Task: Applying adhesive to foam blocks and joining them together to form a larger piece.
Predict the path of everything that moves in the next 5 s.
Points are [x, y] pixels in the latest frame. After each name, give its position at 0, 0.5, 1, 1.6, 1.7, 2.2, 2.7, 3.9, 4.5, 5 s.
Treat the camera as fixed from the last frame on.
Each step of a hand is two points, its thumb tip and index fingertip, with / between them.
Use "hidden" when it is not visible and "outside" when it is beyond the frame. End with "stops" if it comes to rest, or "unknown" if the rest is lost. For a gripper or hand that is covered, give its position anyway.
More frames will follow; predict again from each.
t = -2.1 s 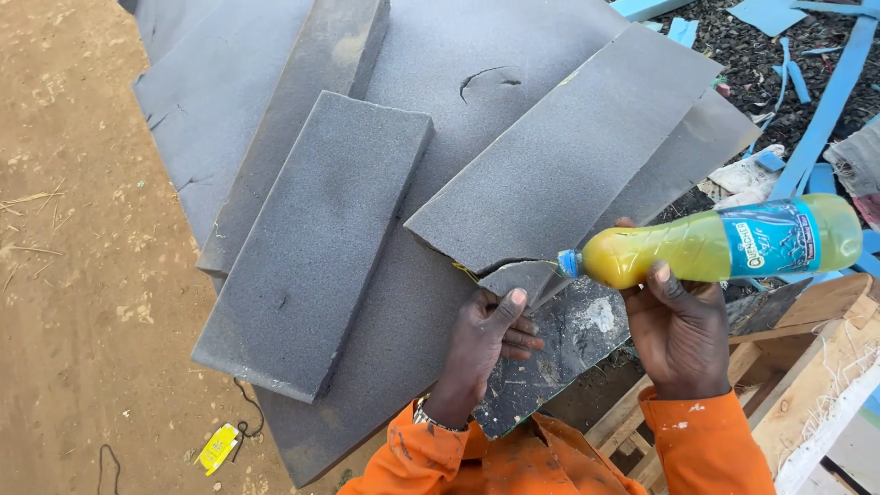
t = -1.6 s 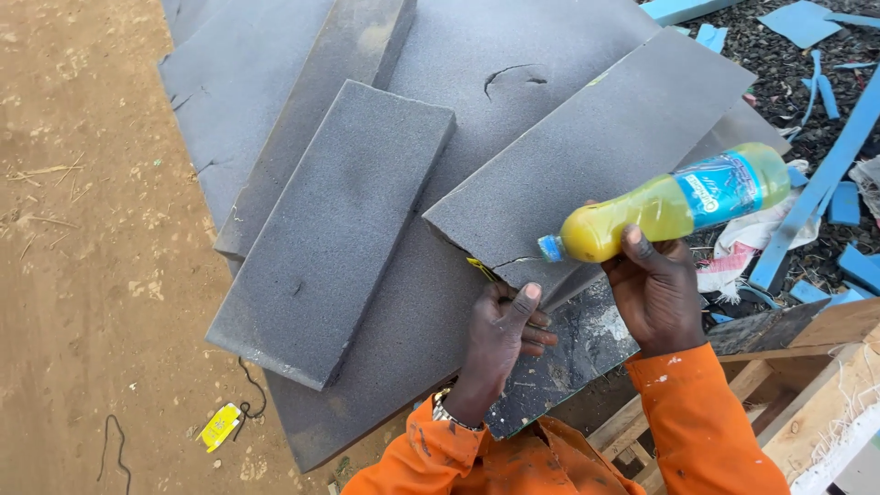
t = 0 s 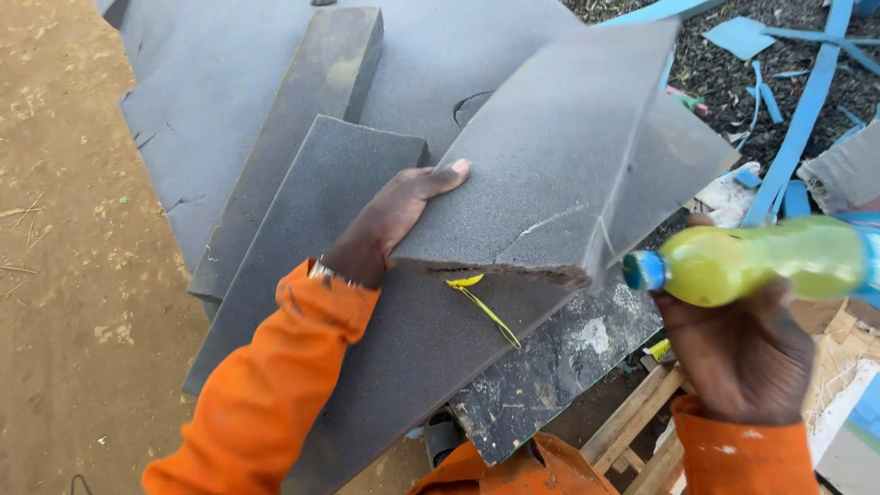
plastic bottle of yellow glue: [763, 261] [842, 241] outside outside outside outside outside [822, 377] [817, 386] [802, 379]
long grey foam block with cracked corner: [550, 162] [534, 142] [561, 137] [545, 125] [549, 121] [551, 133] [553, 126] [539, 123] [544, 126] [547, 131]
left hand: [465, 167]/[474, 194] [498, 214]/[513, 210] [535, 205]/[542, 203] [532, 197]/[534, 192] [525, 192]/[526, 184] [531, 201]/[535, 194] [528, 199]/[530, 191] [514, 199]/[511, 187] [516, 200]/[517, 189] [518, 206]/[524, 204]
right hand: [772, 285]/[750, 233] [812, 288]/outside [874, 274]/outside [820, 249]/outside [775, 290]/[840, 221] [810, 292]/[859, 215] [878, 298]/outside [708, 374]/[751, 314] [707, 392]/[738, 320] [701, 388]/[726, 316]

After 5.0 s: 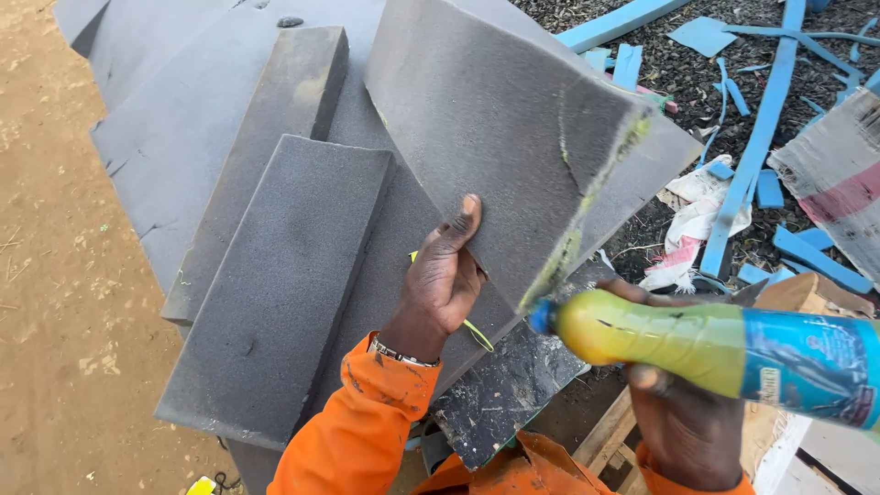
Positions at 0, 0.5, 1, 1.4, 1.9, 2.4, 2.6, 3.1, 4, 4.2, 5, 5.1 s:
plastic bottle of yellow glue: hidden [747, 325] [601, 290] [595, 310] [576, 303] [577, 291] [562, 320] stops
long grey foam block with cracked corner: [495, 135] [520, 144] [448, 137] [385, 140] [420, 139] [406, 140] [403, 142] [435, 127] [629, 91] [659, 97] [664, 148] [655, 146]
left hand: [474, 208]/[481, 206] [488, 240]/[482, 215] [395, 204]/[404, 196] [352, 221]/[364, 206] [380, 227]/[386, 205] [377, 236]/[382, 216] [375, 238]/[376, 210] [393, 217]/[397, 179] [276, 221]/[221, 189] [282, 236]/[242, 209] [272, 213]/[242, 201] [268, 218]/[244, 207]
right hand: [642, 370]/[665, 300] [740, 319]/[740, 295] [623, 274]/[590, 271] [621, 291]/[590, 262] [620, 302]/[593, 301] [586, 340]/[588, 302] [603, 344]/[614, 297] [697, 273]/[696, 221] [702, 102]/[689, 75] [754, 124]/[752, 99] [795, 188]/[764, 139] [790, 187]/[761, 141]

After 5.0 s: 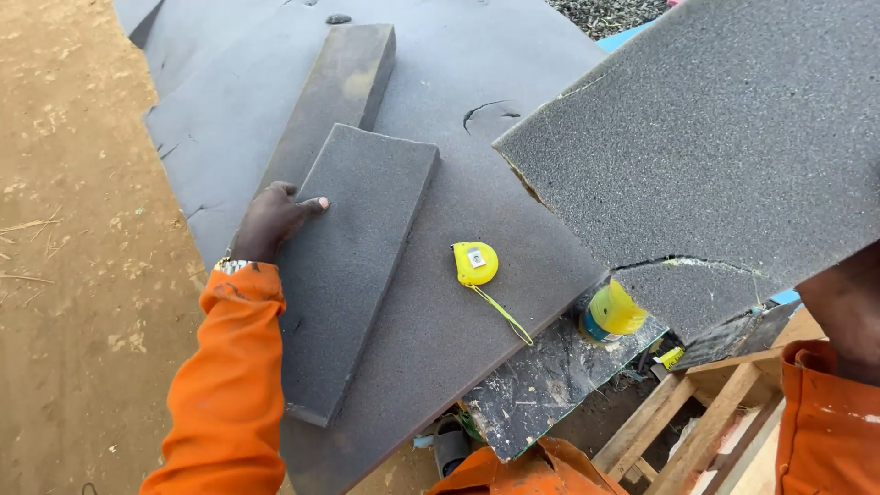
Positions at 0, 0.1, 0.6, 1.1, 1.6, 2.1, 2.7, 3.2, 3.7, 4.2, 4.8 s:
long grey foam block with cracked corner: [736, 144] [724, 143] [692, 147] [666, 149] [632, 137] [643, 146] [634, 149] [649, 150] [647, 151] [643, 150] [623, 146]
short dark grey foam block: [349, 268] [345, 269] [317, 268] [348, 318] [347, 329] [362, 322] [359, 332] [364, 331] [372, 336] [368, 342] [357, 347]
left hand: [319, 197]/[290, 184] [314, 201]/[290, 190] [319, 222]/[331, 195] [279, 317]/[328, 255] [293, 332]/[345, 261] [324, 280]/[351, 252] [325, 291]/[357, 259] [320, 294]/[353, 262] [332, 294]/[363, 262] [335, 296]/[365, 265] [321, 275]/[354, 254]
right hand: outside/[843, 138] [875, 186]/[839, 141] [849, 193]/[821, 151] [793, 226]/[786, 162] [721, 214]/[754, 128] [729, 217]/[770, 133] [706, 223]/[745, 136] [745, 220]/[774, 149] [728, 224]/[767, 138] [718, 225]/[744, 142] [690, 216]/[717, 146]

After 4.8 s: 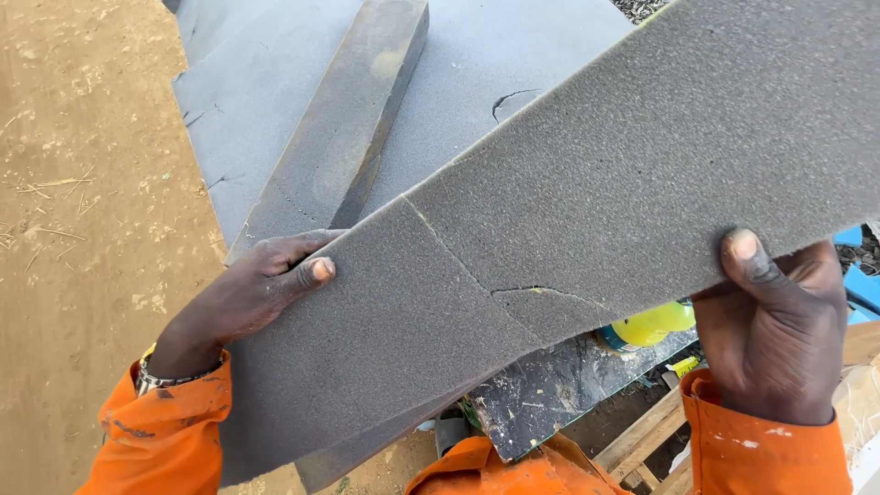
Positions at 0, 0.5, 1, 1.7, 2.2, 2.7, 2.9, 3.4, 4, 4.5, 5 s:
long grey foam block with cracked corner: [660, 151] [599, 118] [573, 141] [547, 129] [522, 142] [529, 139] stops
short dark grey foam block: [360, 344] [318, 353] [297, 368] [311, 355] [308, 351] [310, 357] [305, 356] [302, 365] stops
yellow tape measure: hidden hidden hidden [497, 263] [497, 263] [505, 269] [516, 309] [521, 327] stops
left hand: [331, 264]/[367, 243] [290, 265]/[320, 282] [315, 271]/[323, 273] [330, 249]/[320, 253] [320, 243]/[312, 243] [443, 325]/[381, 248] [438, 321]/[385, 248] [438, 317]/[386, 246] [440, 301]/[396, 246] [441, 299]/[404, 242] [446, 301]/[416, 239]
right hand: [728, 235]/[767, 159] [599, 190]/[631, 144] [532, 209]/[555, 196] [525, 173]/[547, 166] [489, 233]/[547, 202] [486, 287]/[518, 234] [496, 326]/[515, 262] [465, 274]/[461, 213] [451, 271]/[449, 221] stops

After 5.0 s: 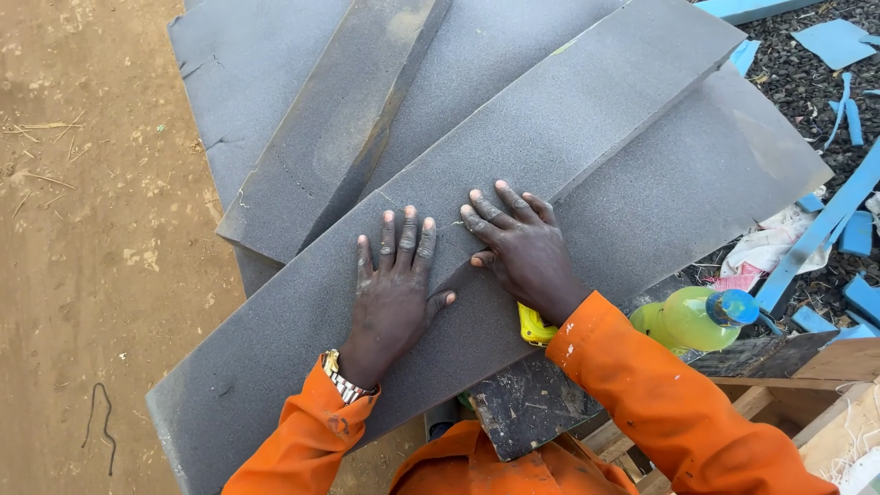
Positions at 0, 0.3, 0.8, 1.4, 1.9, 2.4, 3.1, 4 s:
left hand: [458, 293]/[430, 224] [461, 294]/[434, 222] [460, 288]/[434, 221] [467, 298]/[424, 222] [342, 263]/[306, 235] [367, 253]/[331, 229] [386, 220]/[359, 208] [392, 221]/[354, 190]
right hand: [462, 263]/[463, 213] [456, 270]/[462, 214] [443, 259]/[459, 213] [460, 265]/[478, 199] [510, 247]/[546, 198] [471, 264]/[502, 220] [425, 260]/[442, 211] [572, 436]/[535, 335]

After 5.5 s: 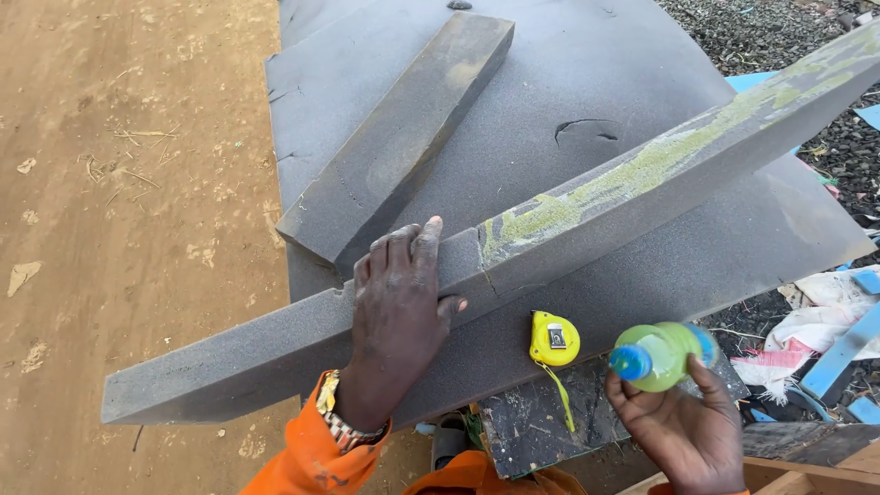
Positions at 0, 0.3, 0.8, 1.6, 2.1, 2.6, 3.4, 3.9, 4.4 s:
plastic bottle of yellow glue: [661, 353] [731, 311] [599, 244] [443, 168] [715, 184] [701, 177] [468, 171] [418, 183] [432, 174]
long grey foam block with cracked corner: [694, 162] [671, 173] [558, 205] [497, 259] [610, 258] [621, 264] [668, 187] [555, 197] [555, 197]
short dark grey foam block: [289, 344] [290, 352] [331, 342] [322, 344] [327, 342] [314, 346] [286, 352] [292, 341] [292, 341]
left hand: [463, 304]/[429, 221] [416, 331]/[376, 241] [166, 460]/[57, 418] [168, 429]/[105, 377] [327, 341]/[272, 238] [401, 341]/[361, 250] [390, 333]/[364, 265] [387, 336]/[359, 265] [273, 366]/[216, 282]
right hand: [690, 356]/[660, 338] [736, 353]/[743, 269] [651, 208]/[621, 171] [425, 209]/[440, 132] [771, 181]/[750, 145] [700, 197]/[715, 143] [415, 235]/[452, 124] [363, 262]/[395, 151] [377, 245]/[397, 158]

